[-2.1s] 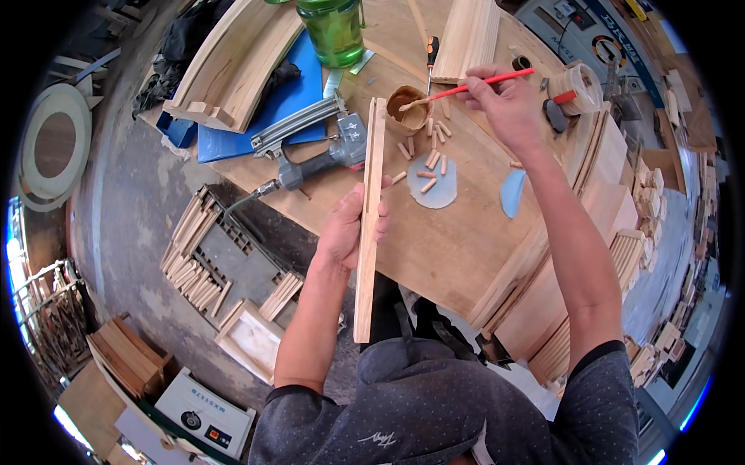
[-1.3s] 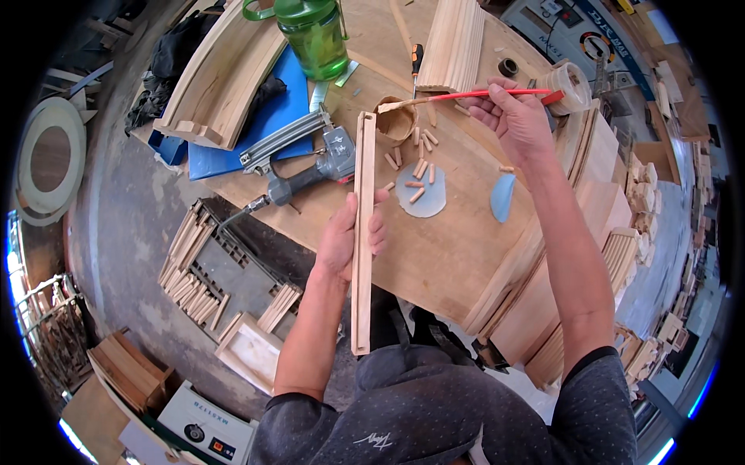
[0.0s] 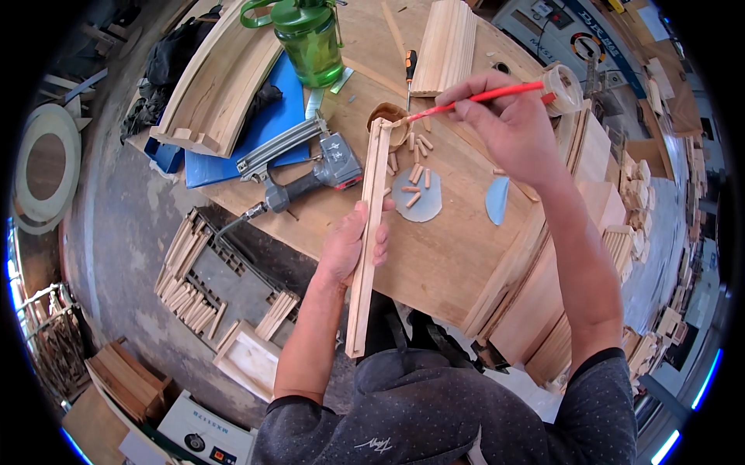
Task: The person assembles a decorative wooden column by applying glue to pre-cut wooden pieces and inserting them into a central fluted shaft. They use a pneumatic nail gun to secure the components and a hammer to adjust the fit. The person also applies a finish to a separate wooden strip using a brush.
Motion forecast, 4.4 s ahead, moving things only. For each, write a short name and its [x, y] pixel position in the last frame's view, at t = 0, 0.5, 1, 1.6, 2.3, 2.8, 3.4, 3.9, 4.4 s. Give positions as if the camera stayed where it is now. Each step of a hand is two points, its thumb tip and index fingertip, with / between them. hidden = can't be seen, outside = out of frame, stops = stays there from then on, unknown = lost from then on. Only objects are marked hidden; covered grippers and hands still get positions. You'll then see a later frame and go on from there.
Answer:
long grooved wooden strip: [369, 237] [313, 213] [286, 216] [277, 220] [335, 223] [449, 246] [493, 273] [504, 269] [513, 276]
red-handled glue brush: [466, 102] [490, 152] [495, 223] [508, 246] [601, 273] [611, 335] [676, 295] [674, 267] [672, 260]
left hand: [358, 199]/[390, 205] [259, 170]/[288, 164] [211, 193]/[234, 189] [207, 200]/[230, 192] [253, 186]/[282, 180] [396, 185]/[421, 196] [488, 222]/[491, 226] [507, 220]/[510, 225] [528, 231]/[527, 235]
right hand: [462, 103]/[452, 99] [560, 132]/[541, 126] [543, 202]/[527, 206] [532, 242]/[529, 228] [648, 283]/[641, 275] [632, 338]/[627, 332] [686, 298]/[683, 291] [680, 263]/[678, 256] [678, 257]/[676, 251]

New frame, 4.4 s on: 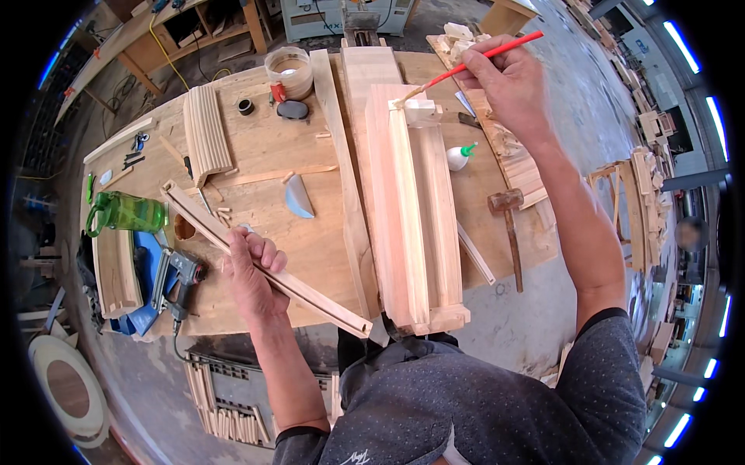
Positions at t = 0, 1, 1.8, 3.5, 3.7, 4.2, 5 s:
long grooved wooden strip: [258, 266] [357, 250] [389, 243] [389, 249] [385, 250] [386, 248] [390, 246]
red-handled glue brush: [469, 64] [449, 82] [507, 356] [534, 134] [486, 90] [480, 78] [461, 42]
left hand: [227, 234]/[243, 232] [374, 225]/[373, 226] [431, 233]/[410, 223] [427, 236]/[407, 221] [426, 238]/[405, 229] [427, 237]/[404, 230] [426, 233]/[405, 215]
right hand: [467, 53]/[467, 52] [502, 37]/[496, 37] [505, 369]/[510, 376] [556, 132]/[552, 125] [497, 80]/[496, 78] [493, 66]/[491, 67] [440, 57]/[436, 51]

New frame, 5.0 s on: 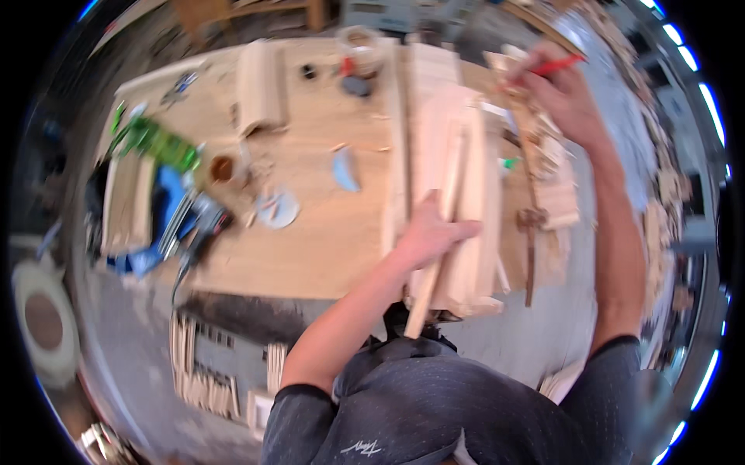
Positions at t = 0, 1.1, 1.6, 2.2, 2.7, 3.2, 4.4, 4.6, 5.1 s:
long grooved wooden strip: [440, 230] [259, 261] [409, 198] [421, 221] [418, 195] [431, 198] [453, 212] [452, 215] [443, 210]
red-handled glue brush: [545, 69] [238, 155] stops
trough-shaped wooden assembly: [475, 209] [475, 209] [475, 209] [475, 209] [452, 210] [450, 212] [462, 219] stops
left hand: [478, 224]/[458, 205] [236, 240]/[265, 237] [383, 142]/[412, 153] [435, 155]/[437, 164] [433, 142]/[436, 151] [445, 152]/[439, 157] [477, 159]/[454, 168] [475, 159]/[455, 170] [469, 158]/[448, 165]
right hand: [528, 75]/[527, 70] [273, 151]/[282, 132] [438, 221]/[429, 214] [492, 215]/[485, 208] [465, 190]/[485, 162] [458, 192]/[476, 161] [460, 188]/[480, 157] stops

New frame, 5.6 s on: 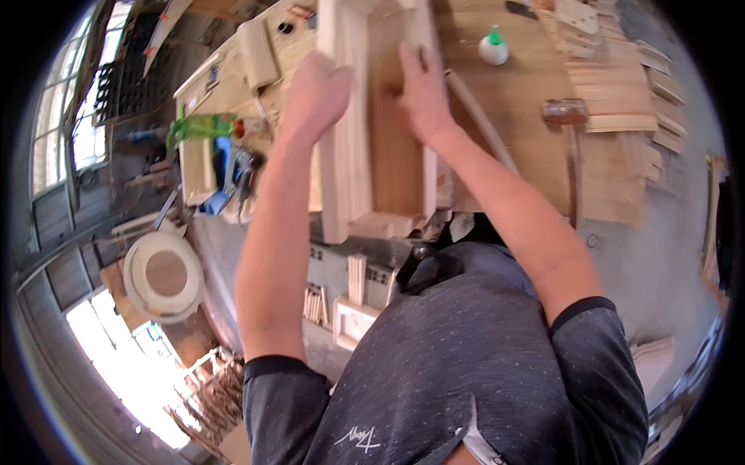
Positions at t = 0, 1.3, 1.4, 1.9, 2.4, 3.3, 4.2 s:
long grooved wooden strip: [331, 116] [363, 104] [362, 103] [374, 100] [381, 99] [398, 103] [372, 100]
wooden mallet: [570, 144] [365, 229] [350, 227] [357, 225] [375, 222] [419, 232] outside
left hand: [343, 72]/[325, 78] [358, 82]/[358, 63] [354, 85]/[355, 65] [364, 78]/[363, 59] [369, 73]/[361, 54] [389, 70]/[361, 44] [368, 64]/[356, 53]
right hand: [390, 86]/[406, 45] [449, 242]/[395, 182] [443, 241]/[386, 189] [444, 247]/[392, 193] [452, 238]/[405, 191] [458, 263]/[437, 234] outside

